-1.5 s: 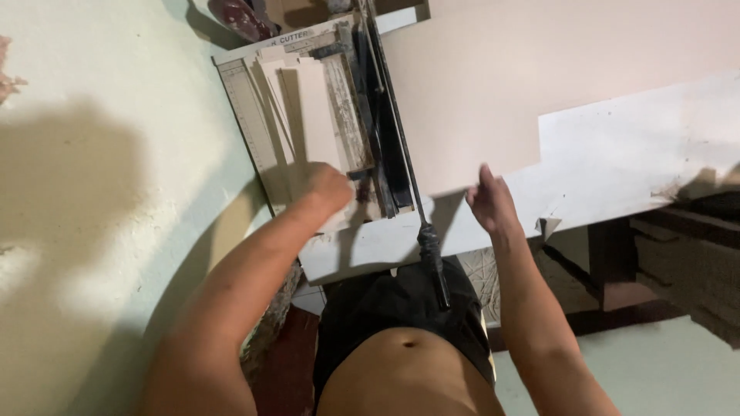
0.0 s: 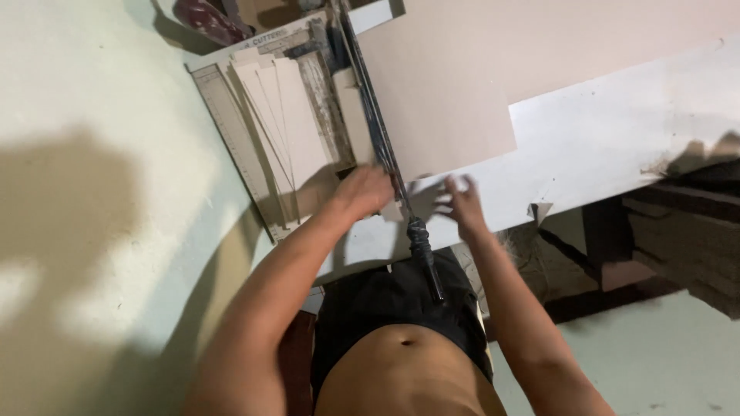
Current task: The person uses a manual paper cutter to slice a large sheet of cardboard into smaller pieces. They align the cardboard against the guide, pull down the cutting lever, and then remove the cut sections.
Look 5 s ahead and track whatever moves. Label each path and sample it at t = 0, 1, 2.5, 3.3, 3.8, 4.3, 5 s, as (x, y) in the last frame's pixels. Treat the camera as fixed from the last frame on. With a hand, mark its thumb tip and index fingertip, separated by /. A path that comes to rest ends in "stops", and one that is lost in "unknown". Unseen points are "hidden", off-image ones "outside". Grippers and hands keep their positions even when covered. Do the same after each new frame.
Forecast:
beige cardboard sheet: (434, 92) (418, 101) (406, 101) (417, 90) (399, 104) (399, 101) (408, 110)
left hand: (386, 190)/(382, 195) (377, 174)/(360, 116) (375, 171)/(357, 117) (346, 204)/(346, 208) (378, 165)/(360, 121) (376, 169)/(359, 113) (368, 196)/(366, 198)
right hand: (448, 172)/(459, 179) (400, 249)/(417, 214) (402, 250)/(420, 203) (451, 159)/(474, 149) (435, 170)/(442, 160) (402, 251)/(422, 209) (440, 166)/(458, 134)

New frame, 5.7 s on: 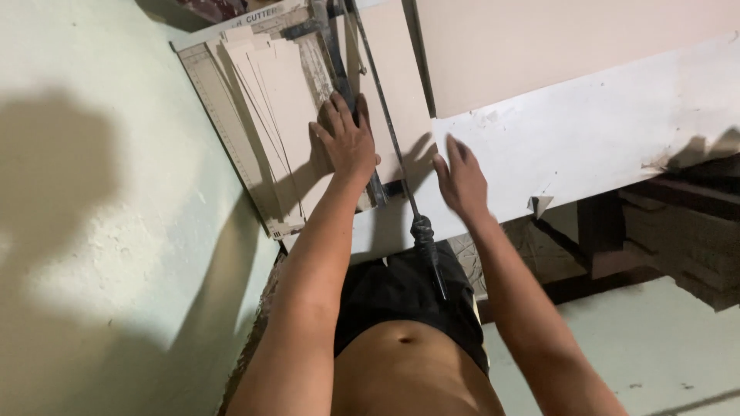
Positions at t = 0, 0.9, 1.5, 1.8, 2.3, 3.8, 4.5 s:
beige cardboard sheet: (387, 92) (404, 102) (399, 91) (397, 129) (378, 105) (391, 106) (393, 125)
left hand: (378, 161)/(359, 113) (372, 187)/(373, 193) (341, 181)/(354, 169) (359, 169)/(362, 144) (379, 158)/(362, 111) (382, 201)/(375, 209) (355, 174)/(357, 155)
right hand: (435, 163)/(445, 140) (410, 167)/(448, 136) (425, 142)/(427, 129) (426, 172)/(426, 163) (417, 153)/(415, 157) (415, 181)/(419, 177) (407, 175)/(408, 156)

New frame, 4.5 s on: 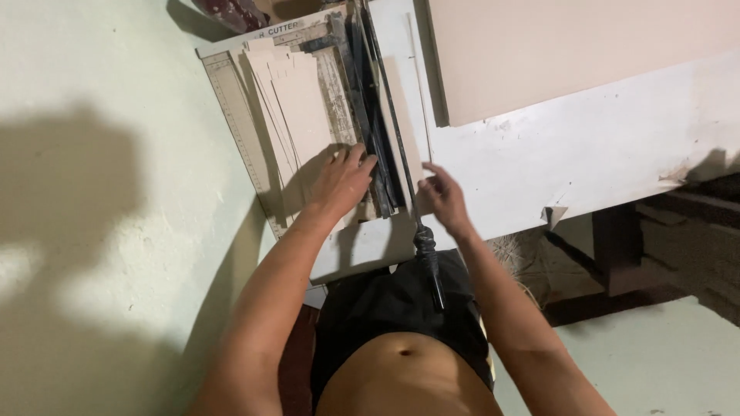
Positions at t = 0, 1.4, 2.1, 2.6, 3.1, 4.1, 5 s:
beige cardboard sheet: (406, 133) (385, 124) hidden hidden hidden hidden hidden
bundle of cardboard strips: (291, 121) (291, 121) (294, 141) (305, 136) (302, 198) (289, 143) (311, 155)
left hand: (368, 180)/(371, 161) (386, 178)/(384, 146) (337, 194)/(330, 177) (319, 142)/(275, 153) (319, 207)/(287, 215) (312, 193)/(280, 176) (334, 167)/(278, 144)
right hand: (419, 182)/(421, 163) (409, 268)/(435, 222) (411, 227)/(414, 200) (315, 182)/(324, 145) (318, 252)/(316, 214) (344, 224)/(340, 191) (312, 186)/(297, 139)

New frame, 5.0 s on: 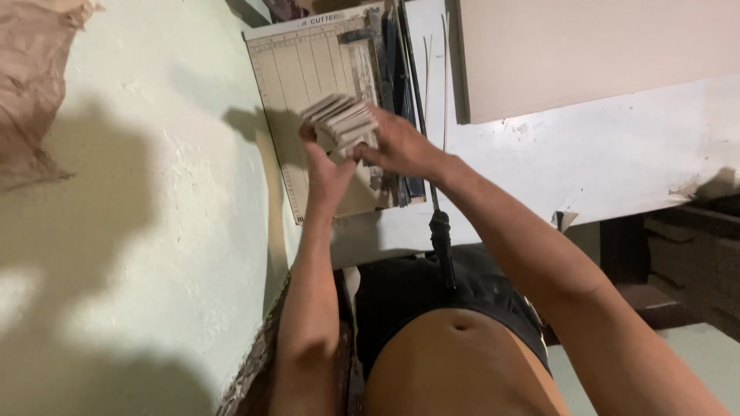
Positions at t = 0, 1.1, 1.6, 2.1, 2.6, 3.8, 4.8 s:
bundle of cardboard strips: (342, 129) (342, 124) (335, 125) (443, 122) (502, 108) (466, 113) hidden
stack of large cardboard sheets: (595, 52) (595, 52) (595, 52) (595, 52) (595, 52) outside outside
left hand: (365, 140)/(313, 117) (349, 148)/(322, 140) (349, 149)/(320, 142) (456, 169)/(418, 149) (512, 177)/(467, 159) (485, 145)/(452, 149) (503, 83)/(491, 73)
right hand: (344, 153)/(336, 107) (471, 126)/(490, 68) (501, 215)/(512, 189) (498, 182)/(500, 130) (533, 94)/(500, 78) outside outside

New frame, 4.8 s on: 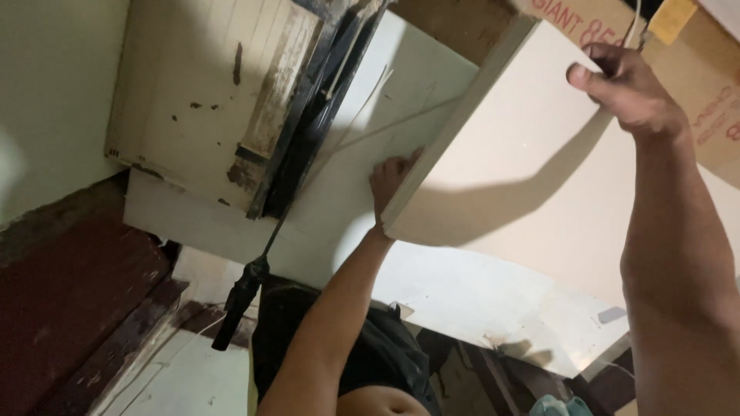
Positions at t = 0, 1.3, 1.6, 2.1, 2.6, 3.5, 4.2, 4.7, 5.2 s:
stack of large cardboard sheets: (567, 179) (541, 169) (532, 203) stops
beige cardboard sheet: hidden hidden hidden hidden hidden hidden (519, 225) (527, 230) (534, 238)
thin cardboard sliver: (387, 125) (372, 130) (362, 131) (362, 117) stops
left hand: (420, 173)/(417, 155) (349, 154)/(352, 136) (342, 153)/(340, 157) (357, 267)/(358, 239) (232, 349)/(244, 321) (226, 174)/(206, 104) (216, 181)/(201, 106) (218, 191)/(199, 111) (221, 191)/(199, 107)
right hand: (571, 68)/(576, 76) (520, 59)/(535, 48) (484, 141)/(518, 125) (383, 227)/(400, 191) (373, 235)/(402, 213) (306, 222)/(314, 202) (377, 216)/(381, 211) (428, 220)/(415, 227) (428, 220)/(418, 229)

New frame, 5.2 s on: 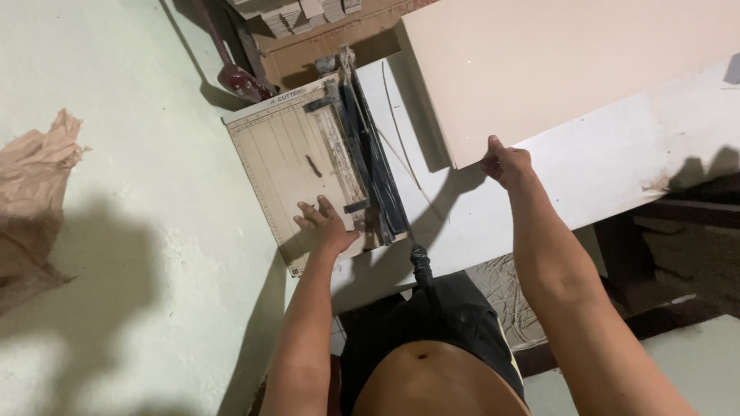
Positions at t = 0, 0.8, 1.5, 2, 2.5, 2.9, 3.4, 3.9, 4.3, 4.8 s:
beige cardboard sheet: (567, 69) (572, 82) (549, 143) (523, 141) (494, 139) (489, 140) (514, 133) (514, 133) (509, 131) (505, 122)
left hand: (362, 231)/(316, 199) (360, 233)/(315, 200) (360, 246)/(338, 223) (351, 274)/(338, 261) (320, 269)/(294, 261) (332, 269)/(302, 251) (347, 241)/(330, 208) (351, 242)/(343, 197) (353, 241)/(343, 200) (367, 208)/(347, 184)
right hand: (491, 136)/(493, 152) (520, 155)/(524, 161) (460, 221)/(466, 226) (431, 223)/(437, 225) (414, 245)/(413, 240) (410, 243)/(408, 239) (436, 244)/(431, 252) (438, 240)/(430, 240) (457, 209)/(463, 208) (448, 194)/(450, 193)

